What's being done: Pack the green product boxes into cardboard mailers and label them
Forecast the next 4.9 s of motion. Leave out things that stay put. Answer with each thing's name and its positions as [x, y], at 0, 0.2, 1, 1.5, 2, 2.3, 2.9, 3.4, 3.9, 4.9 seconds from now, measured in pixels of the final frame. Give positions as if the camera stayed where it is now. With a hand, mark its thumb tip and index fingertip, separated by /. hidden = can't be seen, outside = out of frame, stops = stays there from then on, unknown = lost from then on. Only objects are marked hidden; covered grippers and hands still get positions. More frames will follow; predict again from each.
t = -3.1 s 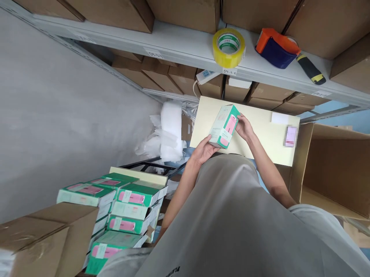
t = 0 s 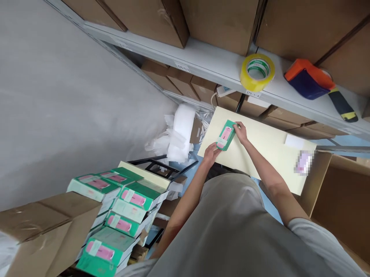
green and pink product box: [226, 135] [222, 130] [223, 126] stops
brown cardboard mailer with white labels: hidden hidden hidden outside outside outside outside outside outside [233, 162]
left hand: [218, 143]/[216, 143] [215, 136]/[214, 136] [191, 163]/[193, 161] [120, 230]/[130, 219] outside outside outside outside outside [204, 168]/[201, 163]
right hand: [232, 123]/[230, 123] [227, 118]/[226, 118] [203, 137]/[202, 128] [133, 217]/[140, 201] outside outside outside outside outside [264, 177]/[264, 170]

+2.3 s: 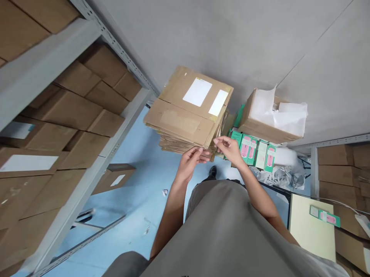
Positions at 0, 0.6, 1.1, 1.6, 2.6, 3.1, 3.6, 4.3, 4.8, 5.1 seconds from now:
brown cardboard mailer with white labels: [190, 106] [188, 106] [187, 105] [232, 101] [337, 250] [323, 254] [321, 250] [327, 258] [327, 260] [327, 262]
left hand: [206, 147]/[206, 151] [200, 144]/[200, 150] [198, 143]/[201, 150] [228, 141]/[228, 140] [338, 229]/[331, 221] [333, 237]/[329, 234] [323, 238]/[323, 232] [332, 248]/[335, 245] [333, 259]/[329, 251] [329, 258]/[329, 250]
right hand: [212, 141]/[213, 143] [206, 139]/[209, 142] [196, 130]/[205, 138] [251, 158]/[249, 163] outside outside outside/[324, 274] outside outside/[334, 276] outside

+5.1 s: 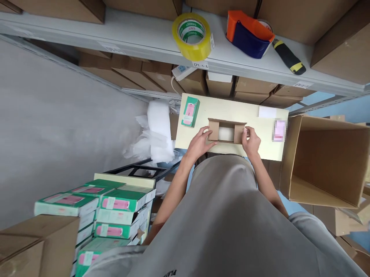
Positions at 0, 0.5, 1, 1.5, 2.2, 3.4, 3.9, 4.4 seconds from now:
left hand: [217, 142]/[214, 132] [212, 133]/[211, 124] [215, 123]/[210, 124] [214, 123]/[210, 124] [215, 123]/[210, 124] [213, 125]/[216, 127] [211, 127]/[214, 128] [212, 126]/[209, 125]

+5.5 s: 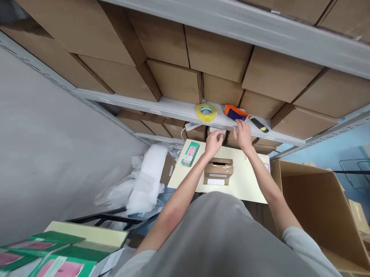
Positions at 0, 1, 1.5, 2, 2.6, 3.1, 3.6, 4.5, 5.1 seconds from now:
orange and blue tape dispenser: [236, 113] [224, 155] [221, 162] [219, 166] [223, 168] [227, 168] [222, 173] [222, 161] [218, 164]
left hand: [221, 136]/[225, 135] [221, 167]/[218, 164] [215, 173]/[214, 171] [211, 163]/[211, 157] [215, 168]/[213, 168] [215, 170]/[215, 170] [213, 168]/[212, 171] [206, 165]/[204, 165] [204, 167]/[202, 168]
right hand: [234, 129]/[234, 122] [223, 163]/[221, 161] [215, 170]/[215, 168] [221, 177]/[220, 172] [226, 175]/[223, 173] [231, 174]/[226, 173] [222, 183]/[229, 181] [219, 163]/[230, 164] [213, 165]/[225, 167]

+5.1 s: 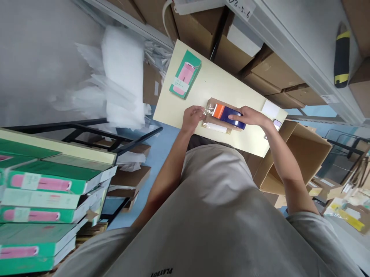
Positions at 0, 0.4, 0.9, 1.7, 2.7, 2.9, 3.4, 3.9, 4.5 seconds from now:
brown cardboard mailer with white labels: [220, 119] [220, 119] [220, 119] [235, 127] [216, 118] [216, 118] [220, 122] [220, 124] [229, 128]
orange and blue tape dispenser: [229, 115] [227, 115] [227, 116] [272, 140] [250, 136] [251, 137] [251, 144] [245, 139] [252, 128]
left hand: [205, 110]/[202, 110] [209, 109]/[205, 112] [209, 109]/[207, 110] [215, 115]/[214, 116] [197, 104]/[195, 103] [196, 104]/[195, 102] [202, 106]/[201, 104] [201, 109]/[201, 107] [231, 121]/[235, 116]
right hand: [224, 118]/[238, 122] [222, 117]/[237, 121] [222, 118]/[237, 121] [266, 143]/[273, 149] [244, 137]/[246, 142] [247, 139]/[247, 142] [247, 146]/[249, 149] [237, 140]/[239, 141] [247, 134]/[251, 127]

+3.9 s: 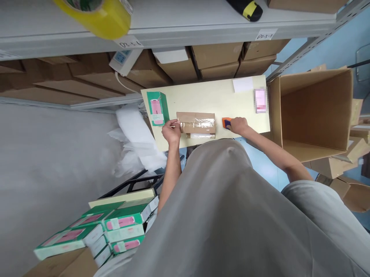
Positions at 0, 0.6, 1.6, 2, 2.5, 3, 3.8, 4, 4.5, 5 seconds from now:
brown cardboard mailer with white labels: [196, 125] [194, 123] [196, 124] [191, 113] [198, 118] [191, 115] [196, 119] [197, 125] [198, 125] [191, 126]
orange and blue tape dispenser: [231, 123] [234, 109] stops
left hand: [177, 122]/[177, 121] [201, 117]/[203, 110] [184, 120]/[185, 123] [174, 123]/[176, 119] [184, 135]/[186, 130] [163, 119]/[172, 116] [186, 126]/[189, 129] [191, 136]/[190, 126] [190, 135]/[184, 122] [183, 140]/[171, 129]
right hand: [225, 128]/[231, 128] [234, 118]/[235, 109] [210, 116]/[214, 111] [211, 116]/[212, 110] [214, 128]/[217, 122] [214, 110]/[212, 109] [202, 119]/[203, 120] [204, 125]/[203, 123] [215, 128]/[216, 121] [212, 130]/[211, 117]

